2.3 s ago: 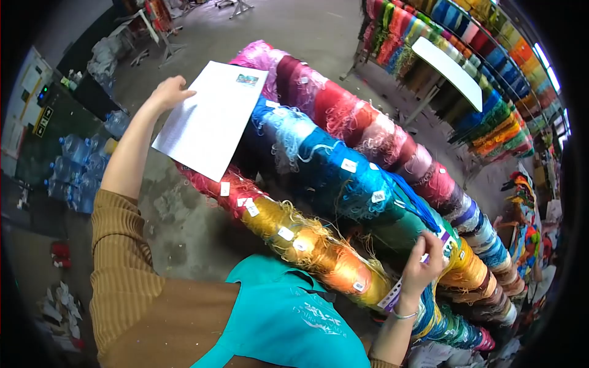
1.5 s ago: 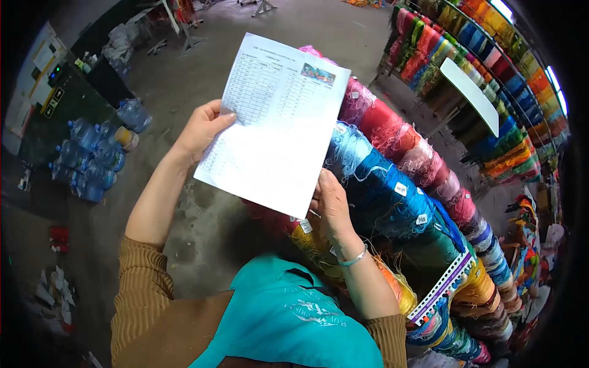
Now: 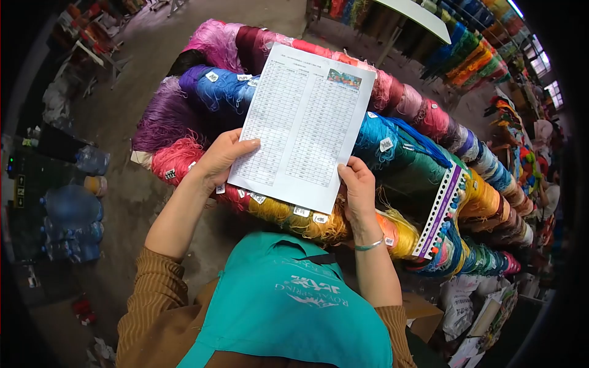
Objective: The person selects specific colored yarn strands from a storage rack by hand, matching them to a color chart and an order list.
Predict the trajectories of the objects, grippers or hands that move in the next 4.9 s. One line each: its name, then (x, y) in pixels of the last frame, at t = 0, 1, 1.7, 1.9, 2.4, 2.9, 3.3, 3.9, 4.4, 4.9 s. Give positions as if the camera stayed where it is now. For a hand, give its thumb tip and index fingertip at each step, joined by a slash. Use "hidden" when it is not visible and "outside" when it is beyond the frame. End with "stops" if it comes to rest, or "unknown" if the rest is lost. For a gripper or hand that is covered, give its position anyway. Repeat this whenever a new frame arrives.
printed paper order list: (304, 127) (308, 125) (311, 124) (312, 122) (318, 123) (325, 122) (286, 114) (247, 124) (277, 121) (277, 121)
white and purple card with yarn samples: (440, 212) (440, 212) (440, 212) (440, 212) (440, 211) (469, 217) (528, 310) (459, 216) stops
left hand: (259, 140)/(265, 136) (267, 142)/(272, 136) (267, 142)/(272, 136) (267, 142)/(273, 136) (272, 142)/(278, 136) (279, 140)/(284, 132) (245, 137)/(249, 128) (208, 145)/(209, 130) (302, 138)/(309, 120) (408, 144)/(409, 135)
right hand: (341, 165)/(338, 161) (333, 350)/(316, 353) outside (368, 297)/(361, 287) (451, 203)/(459, 200) (486, 218)/(488, 209) (531, 310)/(534, 305) (472, 210)/(471, 203) (423, 197)/(422, 195) (406, 173)/(406, 170)

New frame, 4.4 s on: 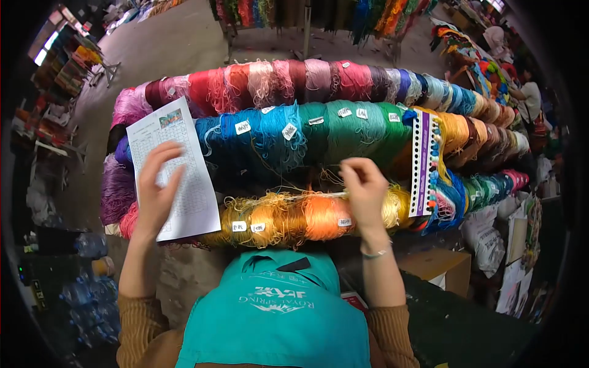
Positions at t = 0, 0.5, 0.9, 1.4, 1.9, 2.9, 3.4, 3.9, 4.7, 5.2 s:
bunch of dark green yarn strands: hidden hidden hidden (324, 144) (328, 143) (330, 139) (329, 139) (337, 235) (337, 151) (340, 149)
left hand: (183, 171)/(181, 154) (308, 120)/(305, 110) (318, 118)/(327, 103) (314, 116)/(323, 104) (314, 116)/(324, 104) (314, 117)/(325, 104) (322, 109)/(325, 102) (323, 106)/(319, 107) (322, 104)/(314, 109) (322, 105)/(312, 110)
right hand: (350, 166)/(349, 164) (325, 149)/(326, 145) (324, 143)/(326, 144) (330, 147)/(329, 147) (335, 147)/(333, 146) (332, 142)/(332, 146) (332, 150)/(325, 148) (344, 320)/(345, 323) (322, 149)/(325, 146) (330, 150)/(332, 152)

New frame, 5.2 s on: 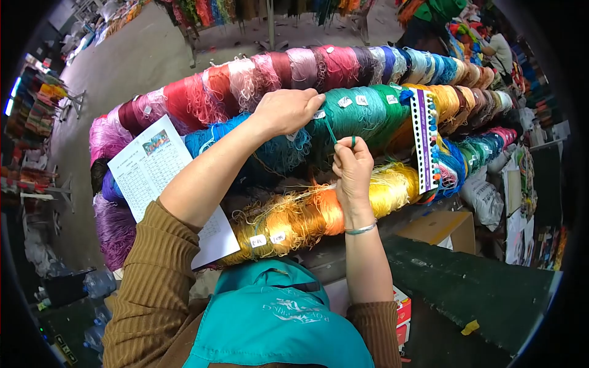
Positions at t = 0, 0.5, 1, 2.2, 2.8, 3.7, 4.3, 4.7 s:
bunch of dark green yarn strands: (348, 142) (347, 144) (345, 140) (359, 261) (357, 168) (353, 146) (369, 237) (363, 296)
right hand: (337, 144)/(341, 146) (342, 144)/(341, 145) (331, 137)/(334, 137) (374, 323)/(372, 326) (326, 140)/(327, 138) (338, 142)/(339, 142) (375, 274)/(378, 279) (371, 312)/(368, 312)

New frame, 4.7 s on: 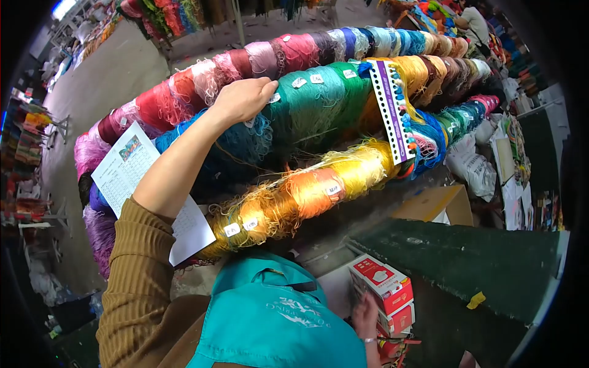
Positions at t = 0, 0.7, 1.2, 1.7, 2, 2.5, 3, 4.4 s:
bunch of dark green yarn strands: (357, 281) (320, 138) (317, 126) (314, 126) (310, 124) (316, 124) (317, 123) (356, 299)
right hand: (368, 296)/(365, 296) (287, 124)/(288, 125) (297, 127)/(300, 126) (294, 123)/(291, 123) (290, 122)/(287, 125) (290, 122)/(292, 122) (294, 125)/(296, 125) (355, 323)/(353, 321)

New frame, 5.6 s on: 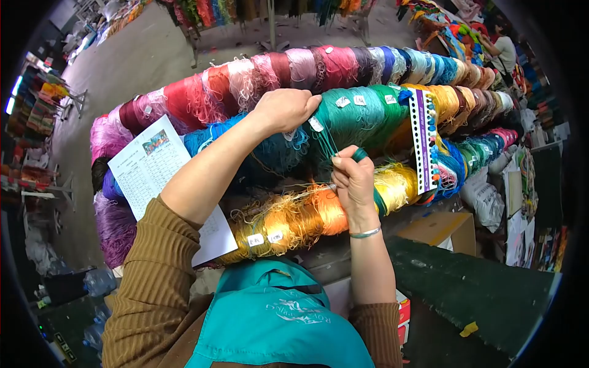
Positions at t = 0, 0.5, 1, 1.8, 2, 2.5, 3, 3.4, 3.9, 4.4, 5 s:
bunch of dark green yarn strands: (361, 157) (370, 165) (366, 200) (366, 249) (368, 171) (393, 218) (433, 281) (438, 256) (363, 172) (363, 170) (359, 153)
right hand: (335, 157)/(343, 159) (351, 162)/(355, 162) (349, 214)/(342, 216) (373, 223)/(373, 217) (330, 156)/(334, 146) (408, 233)/(405, 219) (463, 297)/(459, 310) (430, 264)/(425, 239) (321, 142)/(325, 140) (328, 144)/(330, 147) (336, 147)/(337, 148)

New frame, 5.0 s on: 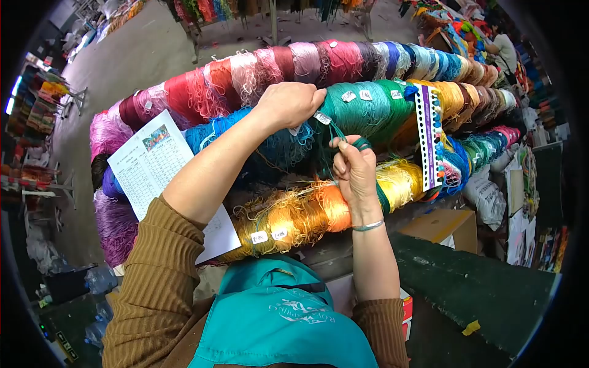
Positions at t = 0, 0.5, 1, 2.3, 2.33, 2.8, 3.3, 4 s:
bunch of dark green yarn strands: (365, 149) (363, 161) (367, 299) (369, 171) (370, 171) (364, 147) (364, 146) (382, 234)
right hand: (342, 142)/(343, 143) (343, 157)/(336, 159) (379, 327)/(379, 327) (333, 140)/(334, 143) (335, 141)/(335, 144) (340, 141)/(342, 141) (340, 138)/(341, 139) (390, 262)/(390, 264)

